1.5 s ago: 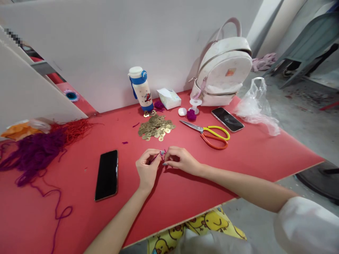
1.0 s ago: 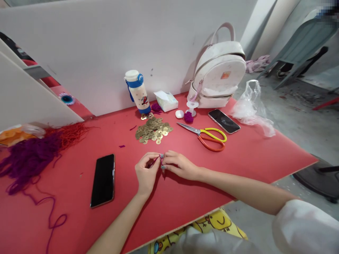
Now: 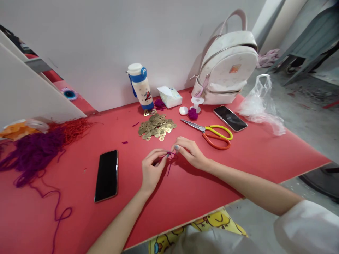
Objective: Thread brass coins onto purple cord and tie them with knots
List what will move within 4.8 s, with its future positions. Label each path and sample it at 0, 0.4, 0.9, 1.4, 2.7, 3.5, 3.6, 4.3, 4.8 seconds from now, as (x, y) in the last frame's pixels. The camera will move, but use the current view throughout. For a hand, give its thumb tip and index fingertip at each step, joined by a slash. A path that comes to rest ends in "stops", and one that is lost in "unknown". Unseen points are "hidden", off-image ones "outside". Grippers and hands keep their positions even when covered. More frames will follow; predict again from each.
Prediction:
left hand: (167, 155)/(170, 156) (166, 156)/(169, 156) (168, 156)/(171, 159) (166, 155)/(169, 156) (167, 157)/(168, 156) (172, 161)/(172, 162) (169, 158)/(169, 156) (164, 156)/(165, 152) (165, 155)/(167, 157)
right hand: (175, 146)/(172, 153) (169, 153)/(169, 153) (168, 156)/(171, 155) (171, 150)/(169, 148) (166, 162)/(168, 154) (167, 161)/(171, 162) (167, 163)/(165, 157) (182, 137)/(186, 151) (183, 132)/(177, 139)

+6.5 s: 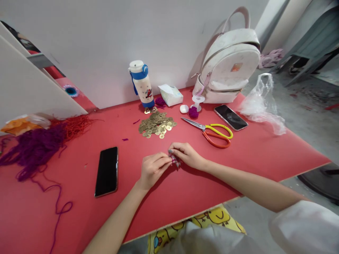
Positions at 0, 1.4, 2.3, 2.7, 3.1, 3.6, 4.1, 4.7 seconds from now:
purple cord with brass coin: (173, 159) (173, 162) (160, 151) (164, 151) (168, 150) stops
left hand: (172, 161)/(173, 163) (173, 158)/(172, 162) (161, 147)/(161, 149) (165, 151)/(166, 152) (166, 151)/(169, 151) (168, 152)/(170, 153) (167, 152)/(169, 153) (165, 151)/(167, 151)
right hand: (169, 150)/(172, 157) (171, 144)/(178, 152) (165, 160)/(160, 154) (164, 160)/(166, 162) (172, 144)/(172, 148) (172, 144)/(173, 150) (169, 149)/(168, 149) (170, 146)/(168, 148)

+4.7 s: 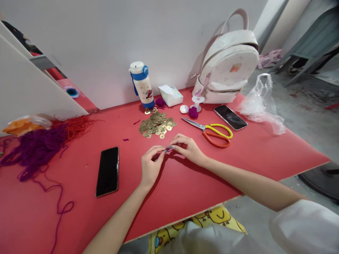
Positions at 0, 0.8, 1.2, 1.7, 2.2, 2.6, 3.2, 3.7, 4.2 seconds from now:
left hand: (165, 151)/(168, 151) (167, 153)/(170, 154) (167, 153)/(170, 154) (166, 151)/(169, 151) (166, 151)/(169, 150) (166, 152)/(169, 151) (167, 152)/(168, 151) (165, 152)/(167, 151) (171, 157)/(173, 156)
right hand: (171, 146)/(169, 148) (168, 151)/(170, 150) (169, 152)/(172, 151) (170, 149)/(170, 148) (170, 150)/(170, 143) (175, 143)/(174, 148) (180, 134)/(178, 141) (167, 156)/(170, 157) (167, 157)/(168, 158)

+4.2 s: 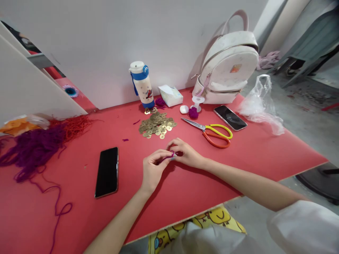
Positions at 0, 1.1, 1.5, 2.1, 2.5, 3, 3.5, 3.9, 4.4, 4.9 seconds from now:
purple cord with brass coin: (173, 155) (169, 153) (166, 152) (167, 151) (167, 149) (165, 150) (165, 150) (167, 153) stops
left hand: (172, 157)/(174, 157) (168, 154)/(168, 154) (166, 152)/(163, 150) (165, 152)/(164, 155) (163, 150)/(164, 147) (163, 150)/(164, 150) (164, 150)/(164, 151) (167, 152)/(167, 154) (170, 155)/(170, 158) (167, 152)/(167, 155)
right hand: (168, 157)/(168, 159) (171, 147)/(174, 153) (169, 155)/(170, 152) (171, 148)/(174, 151) (174, 144)/(177, 148) (168, 155)/(167, 149) (168, 154)/(167, 156) (166, 158)/(165, 156) (171, 148)/(171, 152) (169, 155)/(169, 159)

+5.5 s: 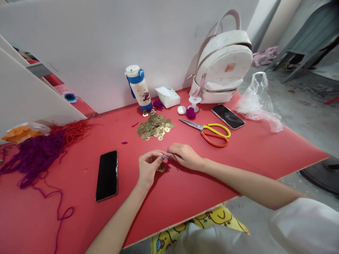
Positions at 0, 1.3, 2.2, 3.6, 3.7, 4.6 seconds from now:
purple cord with brass coin: (165, 158) (167, 152) (166, 152) (168, 153) (167, 153) (164, 153)
left hand: (166, 155)/(165, 159) (166, 154)/(167, 153) (164, 154)/(166, 153) (165, 154)/(167, 153) (165, 154)/(167, 153) (165, 153)/(163, 153)
right hand: (168, 152)/(171, 158) (174, 143)/(175, 153) (170, 150)/(168, 151) (171, 145)/(170, 147) (170, 148)/(169, 148) (168, 153)/(168, 150)

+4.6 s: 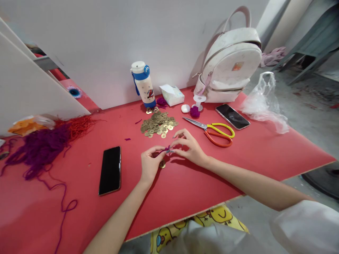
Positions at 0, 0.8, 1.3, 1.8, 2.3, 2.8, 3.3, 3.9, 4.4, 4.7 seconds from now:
purple cord with brass coin: (167, 150) (176, 156) (169, 153) (168, 153) (169, 152) (168, 150) (168, 150) (169, 153) (176, 154) (172, 156)
left hand: (168, 150)/(166, 150) (178, 158)/(176, 158) (169, 152)/(168, 152) (170, 152)/(166, 154) (169, 152)/(165, 155) (167, 150)/(167, 150) (167, 151)/(168, 152) (166, 152)/(168, 156) (173, 154)/(173, 156) (173, 154)/(171, 158)
right hand: (171, 150)/(171, 147) (170, 155)/(170, 157) (169, 156)/(169, 152) (170, 150)/(174, 153) (178, 136)/(182, 145) (183, 137)/(179, 146) (167, 159)/(168, 159) (170, 151)/(172, 157) (172, 151)/(178, 157) (170, 153)/(175, 159)

